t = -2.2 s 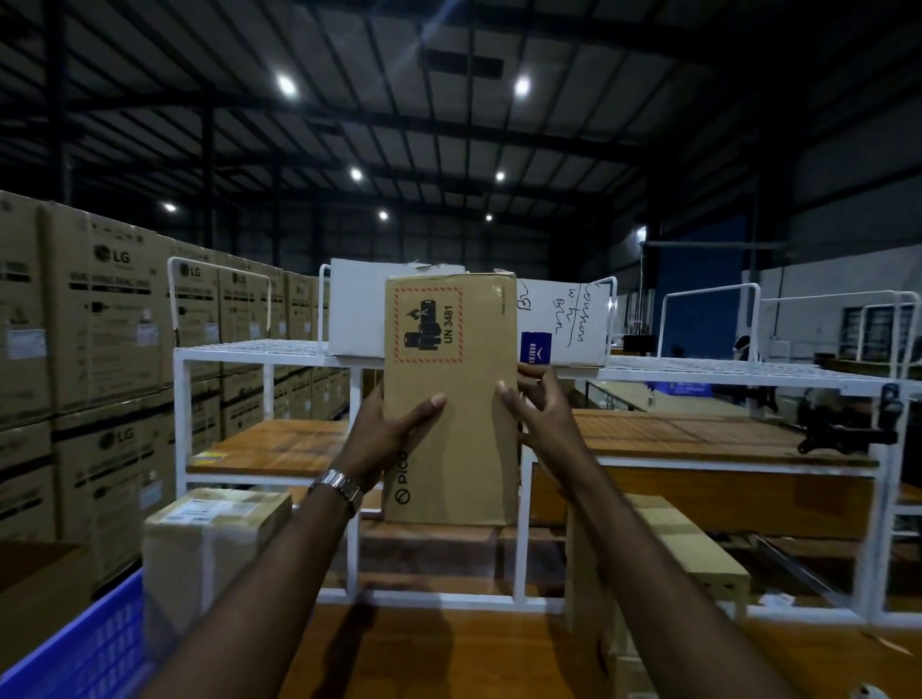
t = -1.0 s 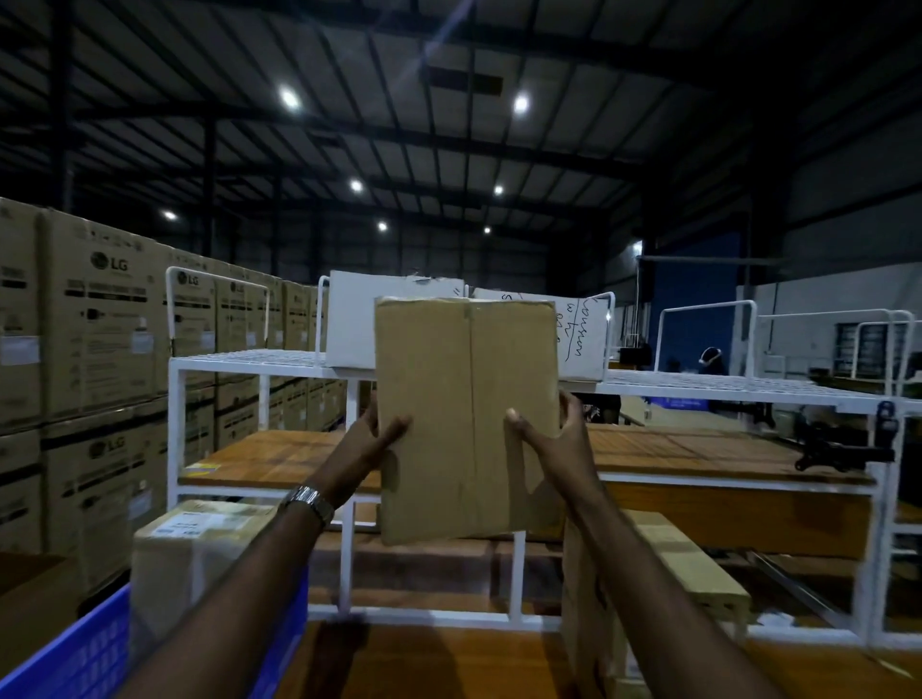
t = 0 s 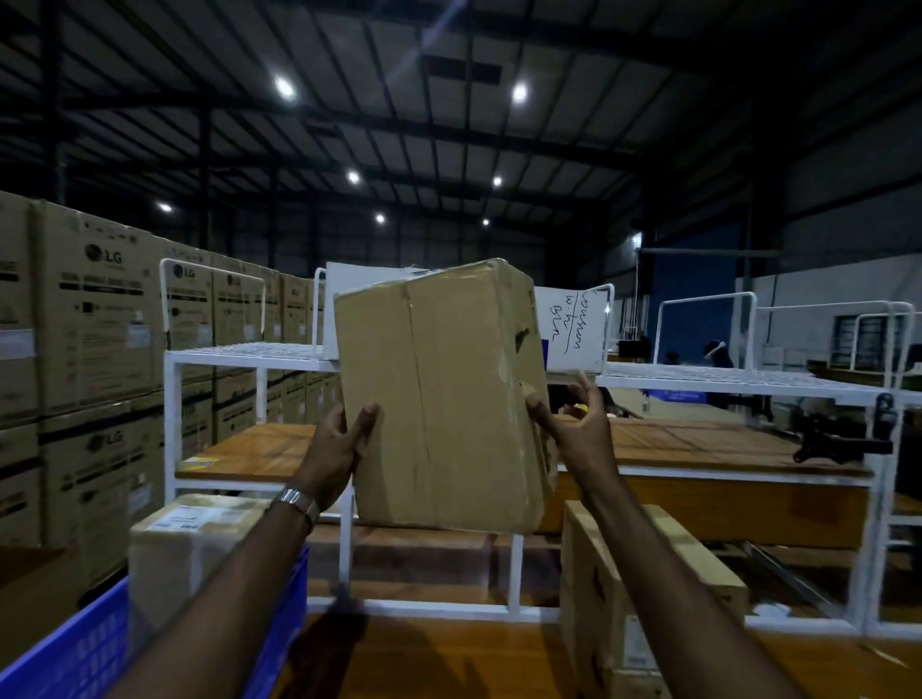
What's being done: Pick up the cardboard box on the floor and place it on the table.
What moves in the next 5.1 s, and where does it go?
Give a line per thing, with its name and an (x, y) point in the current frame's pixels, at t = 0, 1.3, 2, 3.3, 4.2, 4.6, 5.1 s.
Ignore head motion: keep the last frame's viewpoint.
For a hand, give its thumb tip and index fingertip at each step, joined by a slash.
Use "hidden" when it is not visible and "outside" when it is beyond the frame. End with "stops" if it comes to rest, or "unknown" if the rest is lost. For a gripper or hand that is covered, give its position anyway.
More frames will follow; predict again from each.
PICO cardboard box with a hole: (444, 398) (477, 421) (471, 412) (474, 406) (469, 427) (459, 420) (480, 416)
left hand: (378, 401)/(377, 400) (440, 387)/(435, 376) (458, 428)/(438, 390) (439, 433)/(423, 398) (419, 400)/(439, 406) (399, 380)/(425, 400) (464, 422)/(438, 405)
right hand: (521, 394)/(576, 369) (491, 420)/(539, 372) (486, 409)/(537, 389) (534, 384)/(504, 398) (494, 450)/(526, 412) (523, 463)/(516, 423) (504, 399)/(495, 413)

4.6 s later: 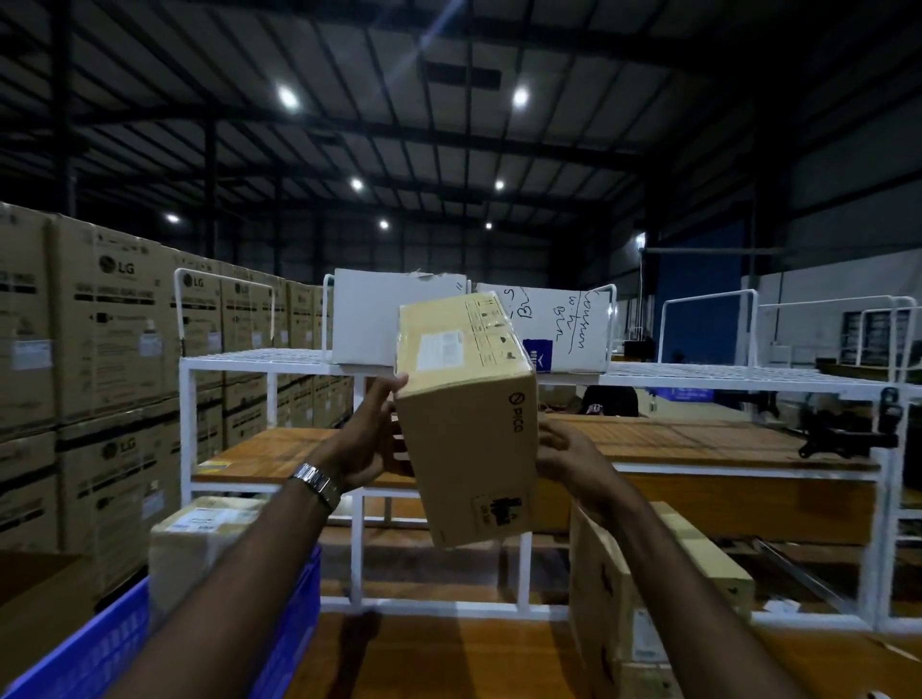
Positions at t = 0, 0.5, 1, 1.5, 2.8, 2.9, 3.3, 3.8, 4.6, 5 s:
PICO cardboard box with a hole: (467, 418) (486, 413) (481, 400) (463, 469) (147, 548) (129, 547) (147, 535) (148, 548) (168, 614) (165, 630)
left hand: (409, 379)/(434, 399) (472, 418)/(446, 404) (460, 450)/(431, 410) (373, 444)/(404, 451) outside/(43, 589) outside/(12, 578) (18, 572)/(51, 572) (61, 574)/(76, 552) (86, 663)/(87, 631) (86, 686)/(79, 650)
right hand: (529, 458)/(522, 420) (510, 396)/(501, 410) (521, 403)/(522, 404) (535, 458)/(539, 467) (253, 566)/(303, 504) (236, 578)/(337, 509) (168, 565)/(287, 533) (156, 579)/(236, 529) (159, 663)/(255, 614) (155, 679)/(252, 624)

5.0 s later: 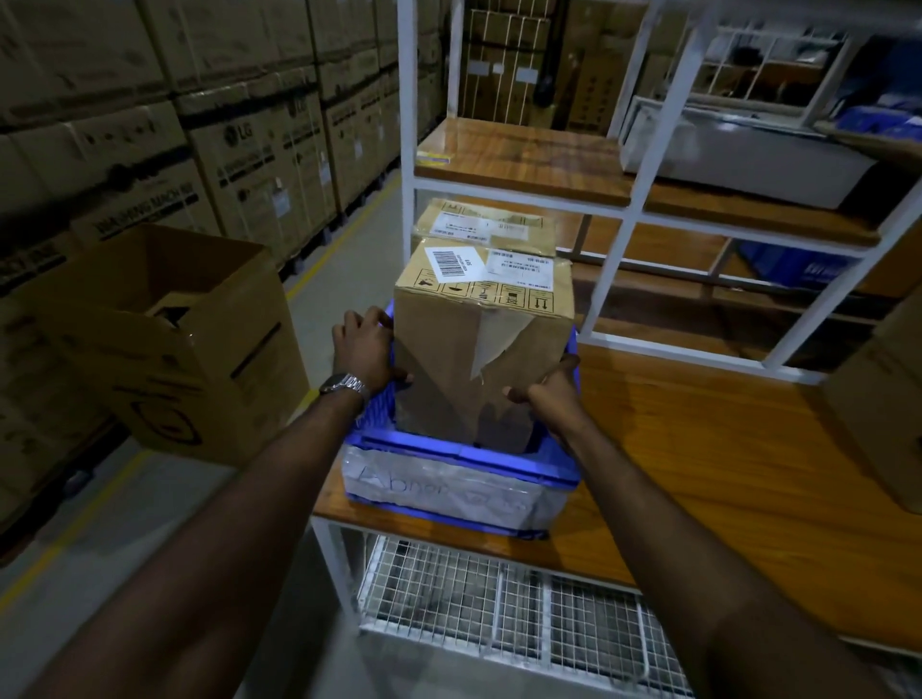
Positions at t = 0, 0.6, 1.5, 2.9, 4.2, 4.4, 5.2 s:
PICO cardboard box with a hole: (478, 346) (504, 345) stops
left hand: (413, 383)/(387, 349) (401, 395)/(329, 355) outside outside outside unknown
right hand: (494, 393)/(561, 352) (509, 385)/(584, 337) outside outside outside/(4, 556) (246, 539)/(519, 188) outside

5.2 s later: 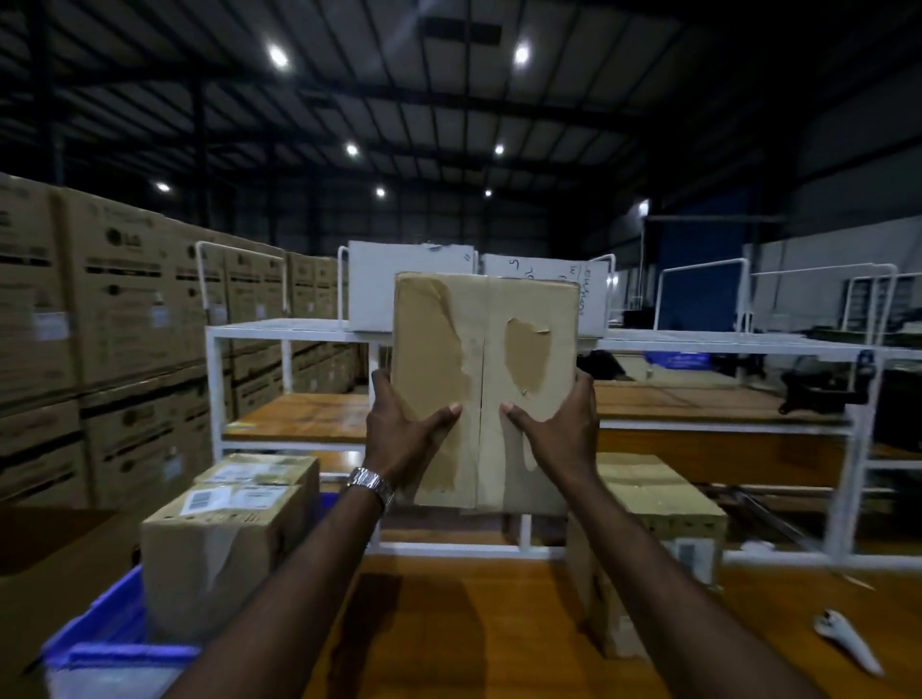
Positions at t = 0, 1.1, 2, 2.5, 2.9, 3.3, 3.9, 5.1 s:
PICO cardboard box with peeled side: (484, 392) (451, 389) (454, 393) (472, 379) (468, 381) (439, 375) (445, 378) (454, 372)
left hand: (460, 411)/(404, 374) (426, 409)/(391, 361) (446, 409)/(397, 345) (426, 388)/(403, 347) (402, 391)/(381, 353) (405, 403)/(353, 367) (423, 402)/(364, 365) (404, 395)/(387, 358)
right hand: (506, 406)/(567, 369) (513, 379)/(535, 352) (463, 394)/(492, 364) (505, 393)/(522, 370) (533, 392)/(536, 363) (526, 371)/(541, 356) (476, 396)/(519, 361) (521, 382)/(531, 369)

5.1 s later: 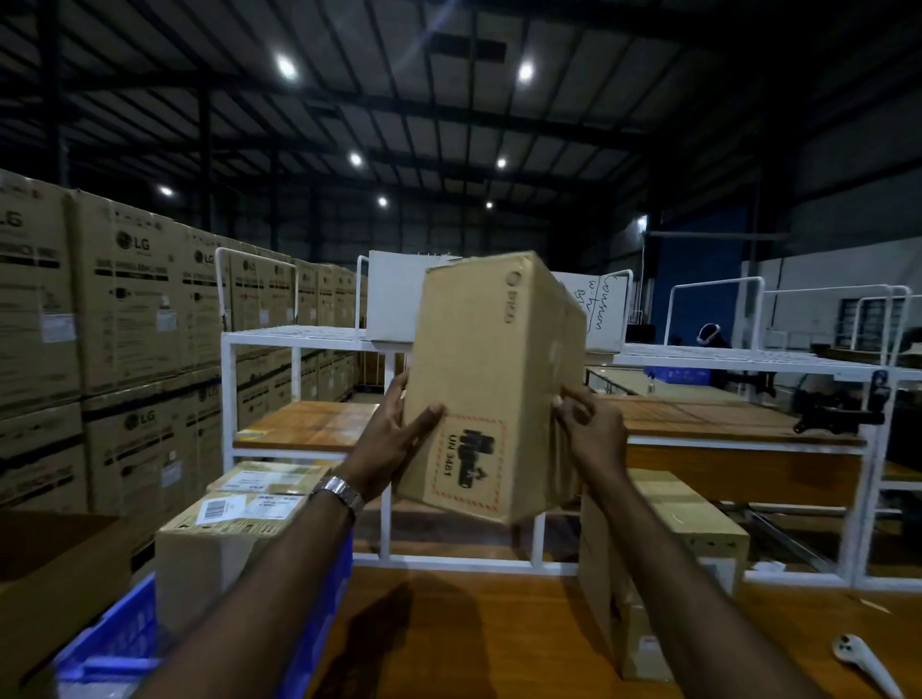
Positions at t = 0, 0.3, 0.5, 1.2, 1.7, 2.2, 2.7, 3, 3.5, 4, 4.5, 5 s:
PICO cardboard box with peeled side: (493, 386) (491, 393) (489, 387) (497, 407) (486, 417) (488, 410) (490, 396) (485, 399) (507, 416) (487, 440) (476, 421) (508, 391)
left hand: (443, 408)/(423, 370) (460, 402)/(430, 363) (461, 405)/(424, 357) (459, 420)/(451, 380) (466, 421)/(450, 364) (472, 410)/(448, 357) (473, 399)/(453, 351) (471, 399)/(449, 355) (460, 418)/(458, 377) (470, 401)/(449, 373) (454, 360)/(441, 334) (476, 346)/(440, 333)
right hand: (557, 397)/(565, 383) (523, 384)/(521, 383) (505, 398)/(525, 370) (556, 363)/(546, 384) (513, 390)/(523, 371) (508, 403)/(525, 363) (511, 384)/(554, 344) (509, 386)/(539, 351) (529, 362)/(540, 371) (579, 329)/(531, 354) (523, 379)/(527, 355) (556, 352)/(558, 355)

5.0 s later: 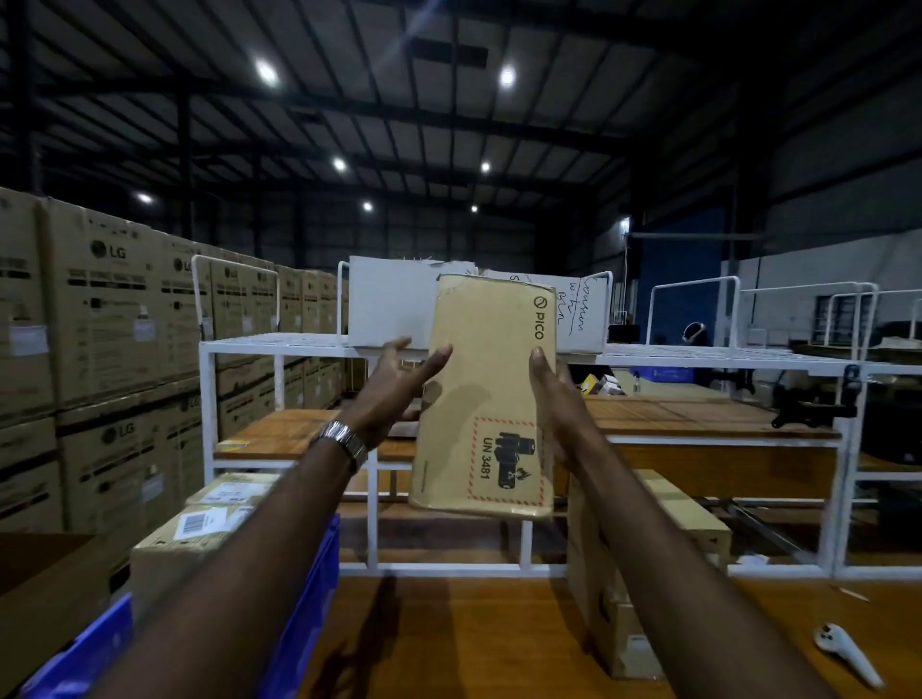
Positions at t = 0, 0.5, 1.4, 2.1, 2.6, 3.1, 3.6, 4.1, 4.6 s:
PICO cardboard box with peeled side: (487, 395) (489, 372) (460, 403) (457, 411) (489, 446) (496, 442) (488, 469) (511, 591) (568, 598)
left hand: (453, 351)/(419, 339) (429, 378)/(436, 341) (455, 401)/(438, 360) (446, 380)/(415, 346) (372, 367)/(445, 381) (371, 447)/(417, 441) (351, 460)/(383, 433) (421, 550)/(435, 565) (505, 579)/(508, 582)
right hand: (534, 355)/(536, 358) (547, 321)/(519, 340) (469, 394)/(499, 338) (473, 397)/(493, 354) (539, 373)/(515, 358) (541, 407)/(568, 381) (591, 432)/(561, 441) (579, 550)/(600, 520) (612, 560)/(628, 553)

